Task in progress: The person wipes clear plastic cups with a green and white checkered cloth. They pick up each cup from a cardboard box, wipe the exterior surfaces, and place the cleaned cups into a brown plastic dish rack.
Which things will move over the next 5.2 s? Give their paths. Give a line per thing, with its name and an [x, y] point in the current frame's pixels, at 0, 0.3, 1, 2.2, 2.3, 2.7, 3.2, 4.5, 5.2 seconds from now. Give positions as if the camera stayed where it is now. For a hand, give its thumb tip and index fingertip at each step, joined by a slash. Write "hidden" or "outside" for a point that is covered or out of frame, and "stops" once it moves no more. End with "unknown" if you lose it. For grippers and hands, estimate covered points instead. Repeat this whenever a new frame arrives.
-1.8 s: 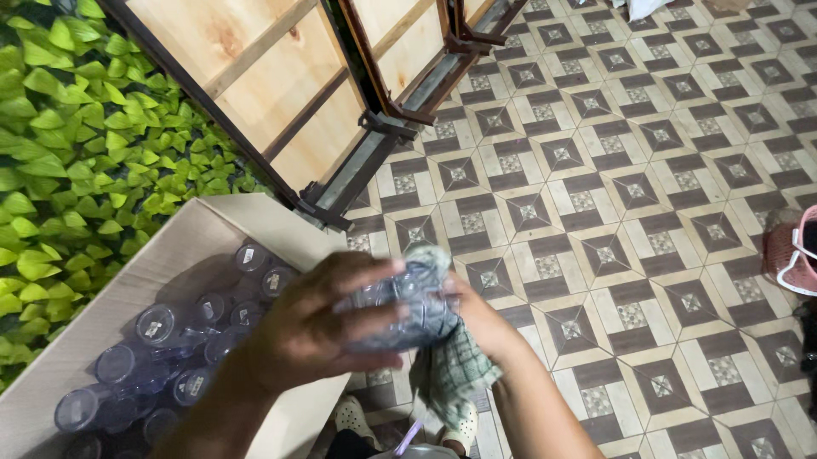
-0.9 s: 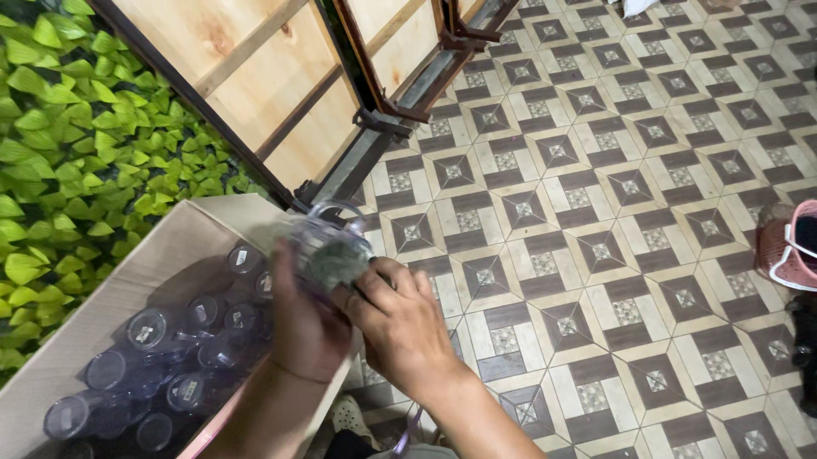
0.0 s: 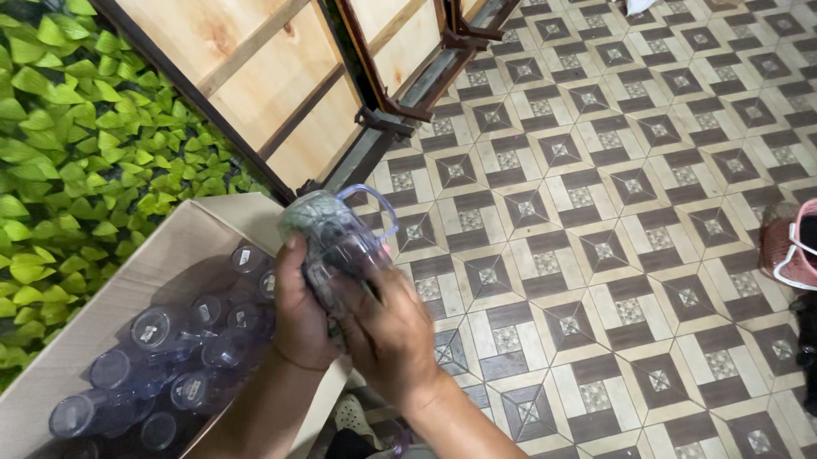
green and white checkered cloth: [325, 255] [332, 270] [334, 280] [345, 248] [342, 240] [345, 243] [322, 253] [328, 234] [337, 238]
clear plastic cup with handle: [334, 245] [333, 248] [334, 251] [361, 260] [359, 255] [357, 252] [339, 263] [347, 262] [350, 255]
left hand: [291, 237]/[353, 233] [296, 245]/[349, 228] [287, 247]/[355, 220] [344, 269]/[351, 198] [351, 264]/[340, 203] [323, 265]/[352, 197] [260, 215]/[350, 178] [322, 248]/[345, 212] [282, 235]/[343, 227]
right hand: [348, 308]/[339, 277] [358, 305]/[355, 256] [348, 353]/[335, 288] [361, 325]/[339, 282] [371, 306]/[350, 269] [372, 321]/[357, 259] [365, 325]/[350, 249] [367, 324]/[336, 280] [367, 298]/[337, 256]

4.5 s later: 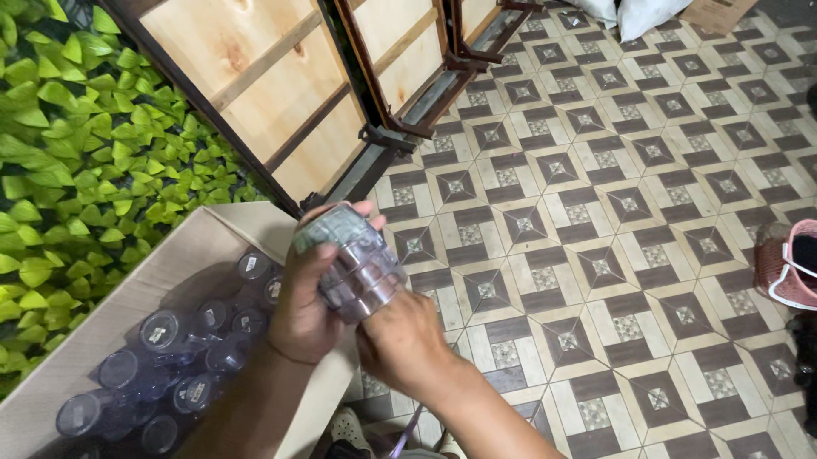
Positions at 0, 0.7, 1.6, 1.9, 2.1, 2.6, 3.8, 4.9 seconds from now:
green and white checkered cloth: [332, 237] [340, 240] [325, 263] [320, 249] [307, 256] [333, 290] outside outside
clear plastic cup with handle: [351, 261] [353, 256] [333, 255] [329, 259] [316, 265] [226, 271] outside outside
left hand: [328, 247]/[349, 215] [288, 236]/[347, 229] [277, 238]/[318, 202] [293, 235]/[322, 230] [288, 259]/[308, 228] [226, 279]/[196, 231] outside/[22, 429] outside
right hand: [368, 324]/[339, 281] [368, 299]/[340, 258] [351, 309]/[333, 253] [334, 309]/[315, 282] [338, 325]/[311, 287] [361, 312]/[342, 288] [68, 446]/[21, 435] outside

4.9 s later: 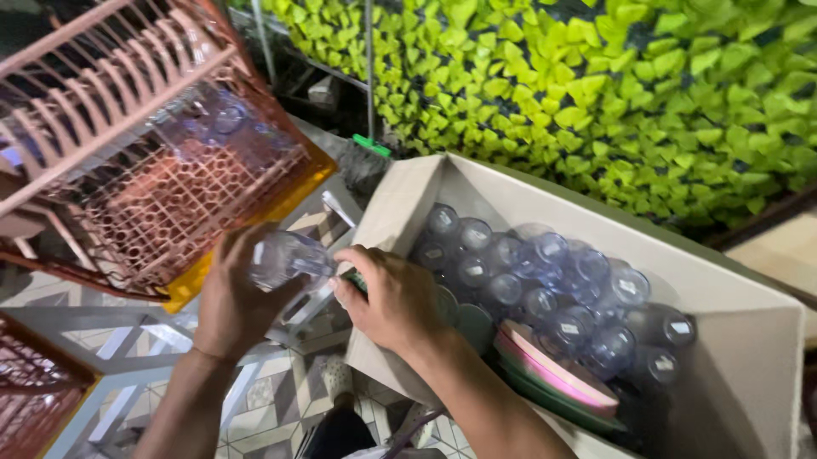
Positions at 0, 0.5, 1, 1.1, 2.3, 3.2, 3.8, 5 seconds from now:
green and white checkered cloth: [354, 280] [227, 248] [212, 251] [211, 252] [403, 290] [801, 443] outside outside
clear plastic cup with handle: [288, 260] [164, 217] [137, 228] [129, 233] hidden hidden hidden hidden
clear plastic cup with handle: [574, 329] [574, 329] [574, 329] [574, 329] [574, 329] [574, 329] [594, 404] outside
left hand: [306, 281]/[272, 223] [182, 236]/[148, 186] [174, 250]/[135, 214] [177, 259]/[139, 223] [374, 310]/[371, 259] [602, 383]/[612, 356] [604, 433]/[627, 395] outside
right hand: [334, 280]/[340, 258] [207, 252]/[211, 221] [193, 255]/[195, 224] [192, 257]/[195, 226] [430, 289]/[439, 277] outside outside outside

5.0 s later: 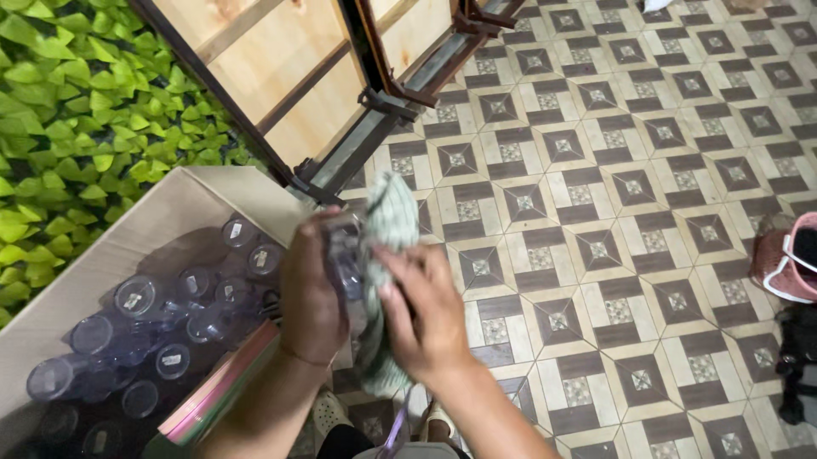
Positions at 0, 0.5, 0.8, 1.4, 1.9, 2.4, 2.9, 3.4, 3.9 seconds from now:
green and white checkered cloth: [387, 261] [363, 263] [358, 288] [366, 299] [386, 260] [378, 249] [426, 315] [411, 323] [419, 346]
clear plastic cup with handle: [345, 259] [318, 248] [333, 285] [324, 248] [338, 242] [322, 237] [383, 264] [366, 260] [361, 282]
left hand: [312, 228]/[348, 214] [304, 246]/[327, 216] [308, 268]/[335, 231] [283, 231]/[333, 206] [340, 248]/[299, 192] [284, 240]/[330, 192] [388, 317]/[371, 233] [373, 283]/[364, 210] [336, 277]/[363, 211]
right hand: [387, 285]/[381, 244] [365, 301]/[358, 280] [368, 256]/[364, 240] [383, 275]/[380, 230] [397, 281]/[397, 226] [383, 288]/[387, 228] [445, 222]/[405, 195] [428, 240]/[405, 188] [408, 264]/[389, 204]

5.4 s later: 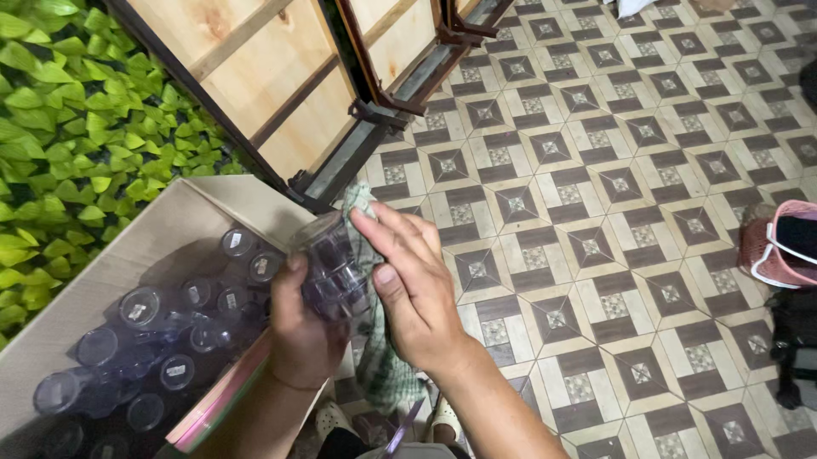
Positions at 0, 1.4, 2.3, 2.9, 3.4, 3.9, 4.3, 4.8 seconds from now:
green and white checkered cloth: [380, 325] [417, 329] [387, 311] [423, 265] [408, 328] [417, 314] [415, 359] [395, 366]
clear plastic cup with handle: [332, 268] [361, 287] [335, 264] [369, 271] [377, 290] [375, 293] [383, 301] [367, 293]
left hand: [298, 253]/[348, 230] [378, 321]/[373, 252] [341, 264]/[337, 207] [338, 255]/[371, 244] [342, 298]/[365, 246] [347, 291]/[376, 248] [377, 339]/[368, 253] [376, 326]/[352, 244]
right hand: [385, 274]/[370, 222] [421, 276]/[418, 257] [425, 266]/[429, 238] [423, 281]/[429, 260] [425, 285]/[419, 262] [432, 277]/[417, 255] [407, 288]/[404, 268] [398, 284]/[408, 269]

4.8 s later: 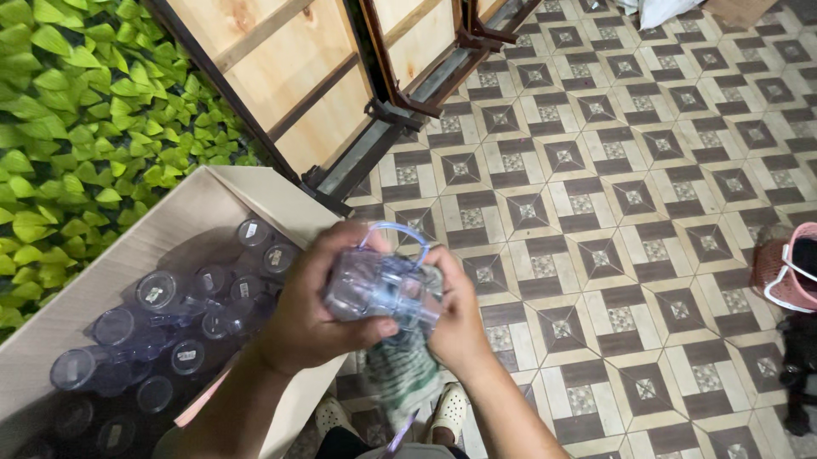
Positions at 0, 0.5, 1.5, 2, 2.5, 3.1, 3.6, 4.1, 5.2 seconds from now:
green and white checkered cloth: [403, 363] [437, 288] [419, 315] [430, 338] [417, 337] [406, 332] [390, 284] [343, 253] [346, 262]
clear plastic cup with handle: [380, 289] [360, 262] [390, 291] [389, 298] [354, 272] [379, 269] [355, 250] [352, 246] [360, 259]
left hand: [388, 322]/[367, 240] [383, 293]/[353, 235] [408, 326]/[380, 266] [406, 330]/[378, 267] [371, 288]/[349, 236] [402, 301]/[371, 239] [317, 237]/[364, 241] [309, 246]/[361, 246] [333, 252]/[371, 237]
right hand: [409, 282]/[419, 267] [464, 277]/[453, 233] [439, 295]/[404, 260] [437, 298]/[397, 262] [440, 281]/[437, 237] [459, 289]/[454, 257] [377, 296]/[380, 268] [381, 317]/[361, 286] [370, 319]/[356, 260]

